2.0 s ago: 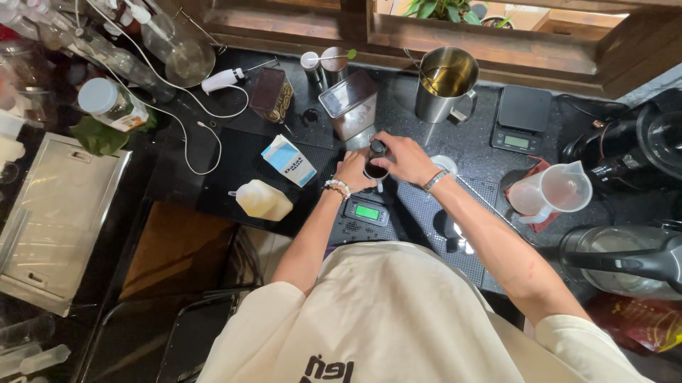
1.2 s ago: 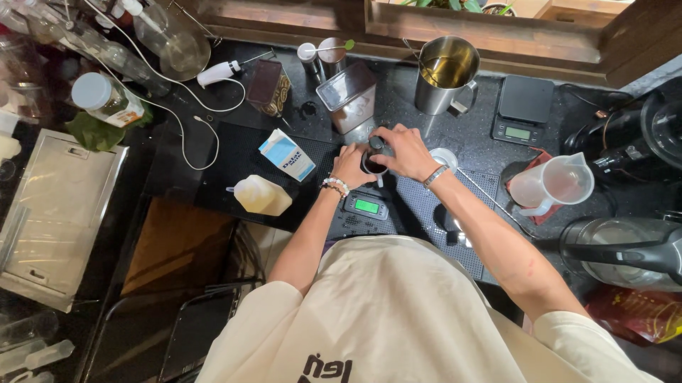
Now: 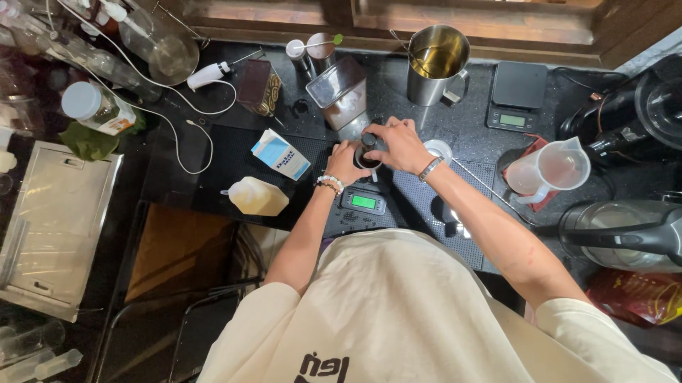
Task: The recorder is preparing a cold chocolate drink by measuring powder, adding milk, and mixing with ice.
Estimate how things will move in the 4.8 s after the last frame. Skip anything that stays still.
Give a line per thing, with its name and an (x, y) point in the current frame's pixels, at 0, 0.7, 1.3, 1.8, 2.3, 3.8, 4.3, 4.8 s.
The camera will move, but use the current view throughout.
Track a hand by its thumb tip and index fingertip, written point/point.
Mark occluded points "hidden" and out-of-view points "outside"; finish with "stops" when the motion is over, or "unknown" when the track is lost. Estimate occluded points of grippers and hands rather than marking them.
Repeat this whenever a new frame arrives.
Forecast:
black handheld milk frother: (369, 141) (368, 143) (365, 125) (372, 126) (495, 219) (459, 251) hidden hidden
clear ribbed drinking glass: (437, 153) (437, 153) (437, 153) (437, 153) (437, 153) (474, 162) (418, 166) (178, 358)
left hand: (371, 173)/(362, 145) (373, 172)/(364, 145) (373, 171)/(364, 145) (373, 171)/(364, 140) (366, 184)/(352, 171) (309, 245)/(303, 241) (270, 324)/(262, 320) (210, 365)/(140, 375)
right hand: (368, 160)/(366, 136) (369, 160)/(365, 138) (365, 145)/(365, 115) (371, 144)/(374, 113) (513, 235)/(502, 232) (467, 153)/(484, 134) (419, 156)/(426, 131) outside/(134, 371)

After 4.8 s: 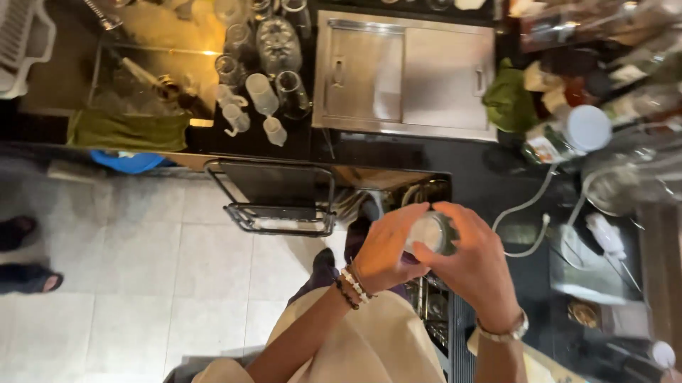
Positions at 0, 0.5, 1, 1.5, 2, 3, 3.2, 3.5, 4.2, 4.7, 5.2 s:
clear ribbed drinking glass: (428, 234) (407, 166) (399, 134) (413, 112) (413, 88) (404, 91) (392, 129) (379, 172) (423, 77) (444, 55) (462, 47)
stainless steel sliding ice bin lid: (448, 80) (448, 80) (404, 85) (337, 87) stops
metal ice scoop: hidden hidden hidden hidden hidden hidden hidden hidden (416, 94) (496, 51) (491, 46)
left hand: (433, 267)/(424, 208) (418, 182)/(391, 151) (408, 159)/(383, 132) (418, 146)/(395, 117) (420, 128)/(392, 108) (417, 131)/(387, 111) unknown
right hand: (419, 244)/(438, 207) (460, 117)/(464, 108) (426, 89)/(433, 85) (395, 86)/(395, 80) (380, 117)/(379, 122) (409, 121)/(408, 117) (408, 116)/(406, 112) (410, 105)/(409, 99) (426, 97)/(422, 87) (516, 48)/(507, 37) (514, 28)/(499, 26)

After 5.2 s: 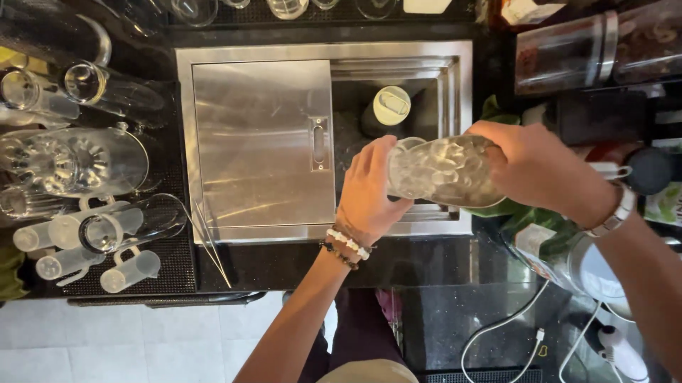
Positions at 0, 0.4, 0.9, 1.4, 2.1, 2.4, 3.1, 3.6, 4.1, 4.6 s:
clear ribbed drinking glass: (406, 168) (392, 151) (330, 121) (277, 134) (168, 69) (288, 211) (278, 370) hidden hidden hidden
stainless steel sliding ice bin lid: (263, 144) (263, 144) (263, 144) (263, 144) (263, 144) (263, 144) (263, 144) (263, 144) (251, 233) outside
metal ice scoop: (453, 171) (450, 166) (415, 150) (404, 133) (391, 111) (425, 127) (429, 172) hidden hidden hidden
left hand: (410, 194)/(393, 137) (407, 188)/(385, 131) (367, 187)/(324, 141) (328, 233)/(268, 206) (335, 224)/(284, 185) (369, 188)/(333, 142) (376, 217)/(322, 164) (280, 320)/(215, 277) outside outside
right hand: (491, 150)/(468, 137) (498, 160)/(478, 127) (428, 144)/(431, 134) (357, 142)/(356, 137) (398, 132)/(396, 109) (448, 149)/(435, 120) (445, 189)/(445, 162) (363, 193)/(357, 173) (360, 197)/(351, 182) (336, 215)/(344, 210)

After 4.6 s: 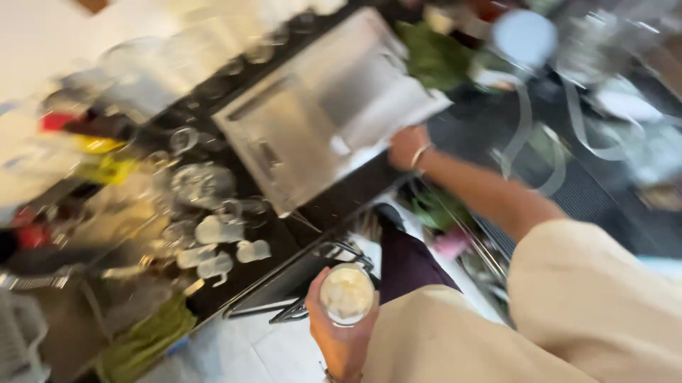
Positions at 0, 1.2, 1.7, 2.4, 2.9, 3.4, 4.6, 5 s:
clear ribbed drinking glass: (346, 295) outside outside outside stops
left hand: (381, 297)/(328, 270) outside outside/(672, 382) outside outside outside outside outside
right hand: (398, 155)/(401, 150) outside outside outside outside outside outside outside

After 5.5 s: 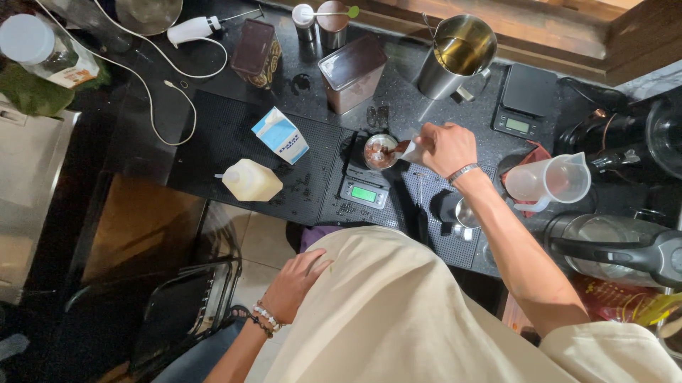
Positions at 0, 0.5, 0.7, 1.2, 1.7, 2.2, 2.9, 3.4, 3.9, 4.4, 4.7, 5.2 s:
small plastic measuring cup: (412, 151) (408, 146) (409, 146) (413, 151) (403, 154) (407, 152) (423, 141) (420, 136) (408, 151) (423, 127) (415, 117) (419, 100)
left hand: (325, 299)/(330, 258) (327, 301)/(333, 260) (328, 304)/(333, 262) (326, 302)/(331, 260) (327, 301)/(333, 260) (328, 302)/(334, 262) (325, 300)/(334, 259) (319, 293)/(332, 253) (318, 289)/(327, 250) (312, 287)/(322, 249) (306, 283)/(316, 252) (350, 162)/(347, 121)
right hand: (421, 140)/(425, 139) (417, 135)/(419, 134) (417, 135)/(421, 134) (424, 143)/(423, 139) (406, 150)/(411, 147) (410, 151)/(408, 139) (408, 168)/(403, 159) (407, 168)/(403, 159) (425, 162)/(423, 157) (439, 139)/(438, 134) (429, 132)/(427, 128) (420, 161)/(428, 146)

